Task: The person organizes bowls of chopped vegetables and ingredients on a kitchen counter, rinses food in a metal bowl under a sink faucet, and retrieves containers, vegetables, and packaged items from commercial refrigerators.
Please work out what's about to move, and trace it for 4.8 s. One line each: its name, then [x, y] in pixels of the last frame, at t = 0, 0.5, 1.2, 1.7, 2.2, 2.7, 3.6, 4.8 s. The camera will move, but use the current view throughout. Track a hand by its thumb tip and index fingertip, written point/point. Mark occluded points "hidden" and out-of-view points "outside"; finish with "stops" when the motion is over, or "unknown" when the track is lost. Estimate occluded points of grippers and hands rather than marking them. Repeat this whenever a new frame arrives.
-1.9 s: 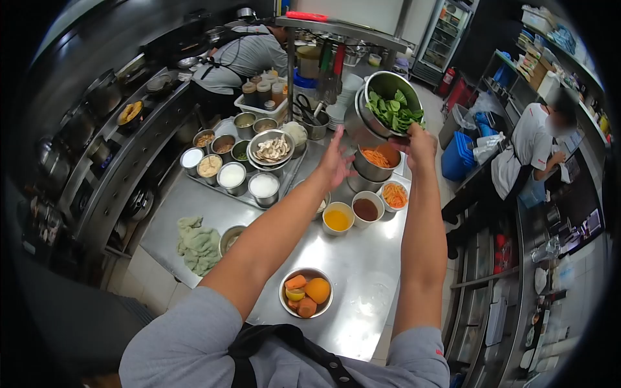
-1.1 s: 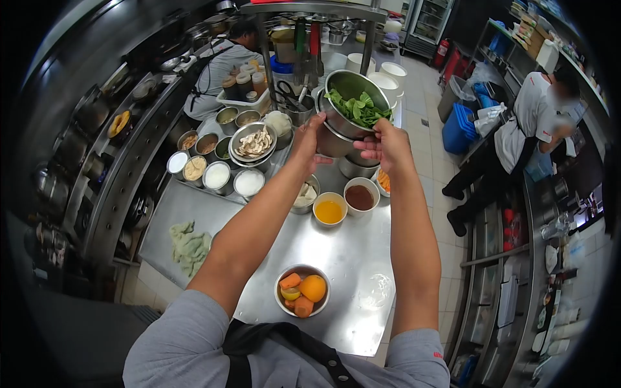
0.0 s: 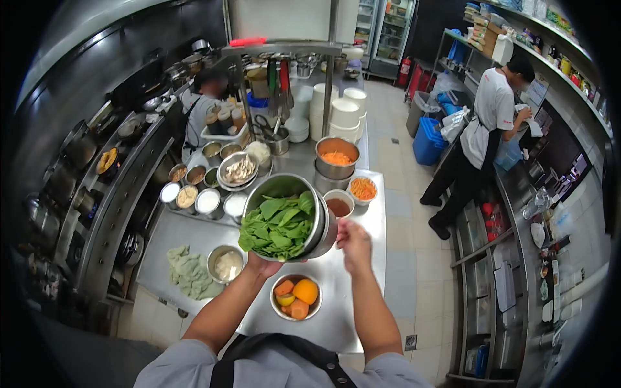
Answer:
steel pot of dark leafy greens: [281, 217] [273, 249] [334, 342] [336, 377] [375, 348] [428, 302] [344, 327] [343, 333]
steel pot of chopped lettuce: [325, 234] [315, 273] [301, 324] [309, 356] [344, 337] [365, 296] [330, 256] [330, 256]
left hand: [254, 225]/[287, 217] [232, 262]/[260, 246] [295, 322]/[313, 299] [309, 349]/[327, 333] [343, 328]/[349, 312] [341, 297]/[337, 288] [327, 314]/[329, 303] [326, 324]/[332, 314]
right hand: [350, 223]/[340, 222] [348, 170]/[357, 166] [355, 363]/[357, 374] outside [393, 364]/[391, 376] [446, 313]/[444, 318] [359, 317]/[359, 313] [353, 328]/[354, 331]

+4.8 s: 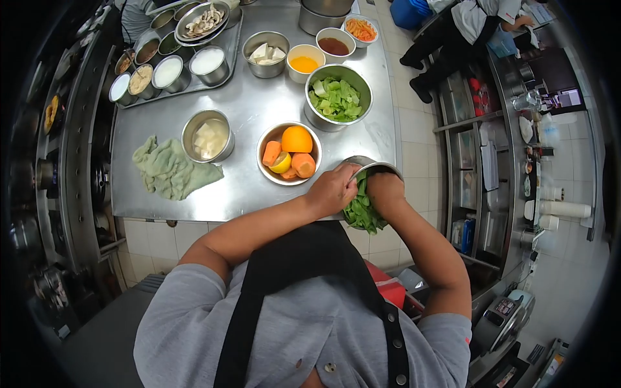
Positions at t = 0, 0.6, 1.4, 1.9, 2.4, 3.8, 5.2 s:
steel pot of dark leafy greens: [370, 192] [374, 191] [373, 190] [373, 193] [374, 192] [371, 166] [411, 106]
left hand: [355, 183]/[359, 169] [364, 186]/[372, 173] [363, 180]/[368, 167] [363, 176]/[370, 165] [358, 175]/[362, 165] [370, 158]/[367, 150] [431, 107]/[426, 105]
right hand: [376, 186]/[376, 189] [377, 188]/[378, 189] [372, 190]/[372, 190] [374, 194]/[375, 194] [377, 196]/[376, 190] [391, 172]/[391, 176] [426, 92]/[425, 96]

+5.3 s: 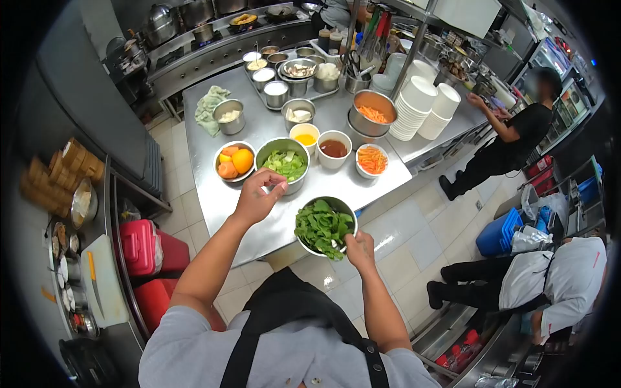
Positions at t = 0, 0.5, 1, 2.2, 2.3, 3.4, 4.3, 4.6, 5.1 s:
steel pot of dark leafy greens: [325, 226] [419, 212] [414, 150] [407, 126] stops
steel pot of julienned carrots: [374, 112] [374, 112] [373, 110] [351, 94] [354, 92] [239, 237] [248, 238] [247, 236] [239, 241]
left hand: [286, 186]/[283, 181] [345, 110]/[338, 119] [355, 104]/[350, 109] [326, 93]/[327, 95] [329, 91]/[330, 93] [224, 263]/[224, 260] [230, 264]/[231, 261] [228, 262]/[230, 260] [220, 265]/[223, 264]
right hand: [350, 237]/[349, 242] [429, 235]/[425, 238] [427, 163]/[425, 167] [377, 98]/[362, 98] [377, 97]/[368, 98] [366, 117]/[367, 113] [360, 97]/[365, 97] [328, 65]/[329, 71] [336, 109]/[342, 103]

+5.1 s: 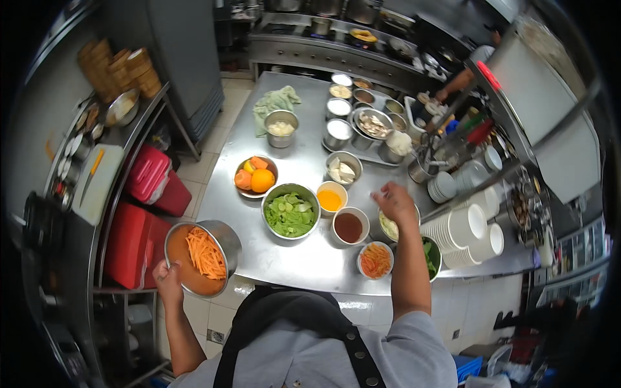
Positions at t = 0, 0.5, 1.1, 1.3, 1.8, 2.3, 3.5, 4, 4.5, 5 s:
steel pot of dark leafy greens: [430, 257] [430, 257] [430, 257] [430, 257] [430, 257] [430, 257] [430, 257] [430, 257] [419, 259] [410, 228]
steel pot of julienned carrots: [202, 257] [259, 197] [379, 199] [377, 200] [329, 169] [335, 176] [375, 186] [369, 176] stops
steel pot of shredded cabbage: [390, 223] [395, 210] [390, 203] [388, 201] [381, 192] [400, 189] [411, 187] stops
small steel pot of white tofu pieces: [343, 170] [343, 170] [343, 170] [343, 170] [343, 170] [343, 170] [331, 161] [321, 160] stops
left hand: [176, 263]/[178, 264] [230, 197]/[233, 193] [349, 189]/[339, 198] [347, 193]/[338, 203] [301, 175]/[302, 181] [305, 177]/[308, 181] [333, 178]/[326, 173] [299, 169]/[296, 166] [241, 227]/[242, 228] [260, 230]/[260, 231]
right hand: [373, 196]/[385, 193] [385, 227]/[382, 221] [389, 226]/[380, 228] [388, 225]/[377, 232] [399, 211]/[414, 202] [395, 205]/[399, 207] [384, 199]/[376, 207] [392, 188]/[405, 188] [439, 277]/[440, 281] [413, 261]/[417, 260]

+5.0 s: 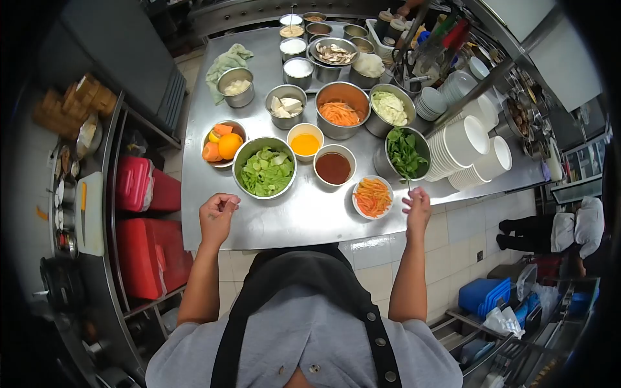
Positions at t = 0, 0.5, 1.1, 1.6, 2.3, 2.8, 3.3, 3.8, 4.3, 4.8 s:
small white bowl of orange vegetable strips: [373, 197] [365, 194] [357, 210] [193, 257] [71, 222] [66, 208] [70, 205] stops
left hand: [234, 199]/[236, 200] [230, 207]/[232, 208] [222, 252]/[223, 251] [148, 288]/[149, 287] [114, 316]/[115, 317] [119, 328]/[121, 328] [109, 321]/[111, 322] [107, 303]/[109, 302] [114, 280]/[116, 278] [186, 210]/[187, 201]
right hand: [414, 190]/[419, 187] [352, 210]/[383, 179] [350, 230]/[364, 189] [193, 279]/[182, 234] [73, 233]/[66, 211] [68, 216]/[63, 197] [62, 219]/[60, 201] [112, 236]/[112, 224] [182, 207]/[187, 196] [242, 224]/[247, 207]

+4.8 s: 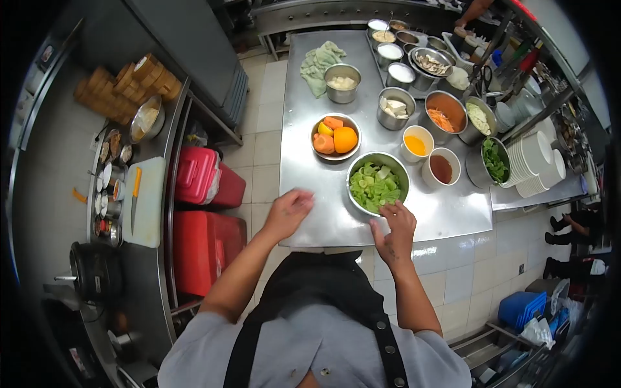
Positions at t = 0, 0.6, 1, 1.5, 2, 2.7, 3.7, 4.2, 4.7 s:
steel pot of chopped lettuce: [377, 184] [378, 192] [376, 201] [398, 191] [384, 192] [396, 206] [390, 210] [456, 185] [459, 151]
left hand: [312, 205]/[312, 195] [371, 167]/[356, 170] [368, 178]/[354, 178] [284, 188]/[286, 179] [186, 185]/[189, 184] [236, 120]/[241, 118] [339, 120]/[346, 121] [331, 99]/[336, 102] [326, 106]/[332, 108]
right hand: [377, 222]/[386, 205] [401, 207]/[405, 194] [407, 205]/[409, 191] [420, 200]/[437, 191] [345, 202]/[348, 204] [448, 185]/[459, 196] [409, 220]/[409, 228] [457, 202]/[453, 207] [445, 174]/[453, 187]

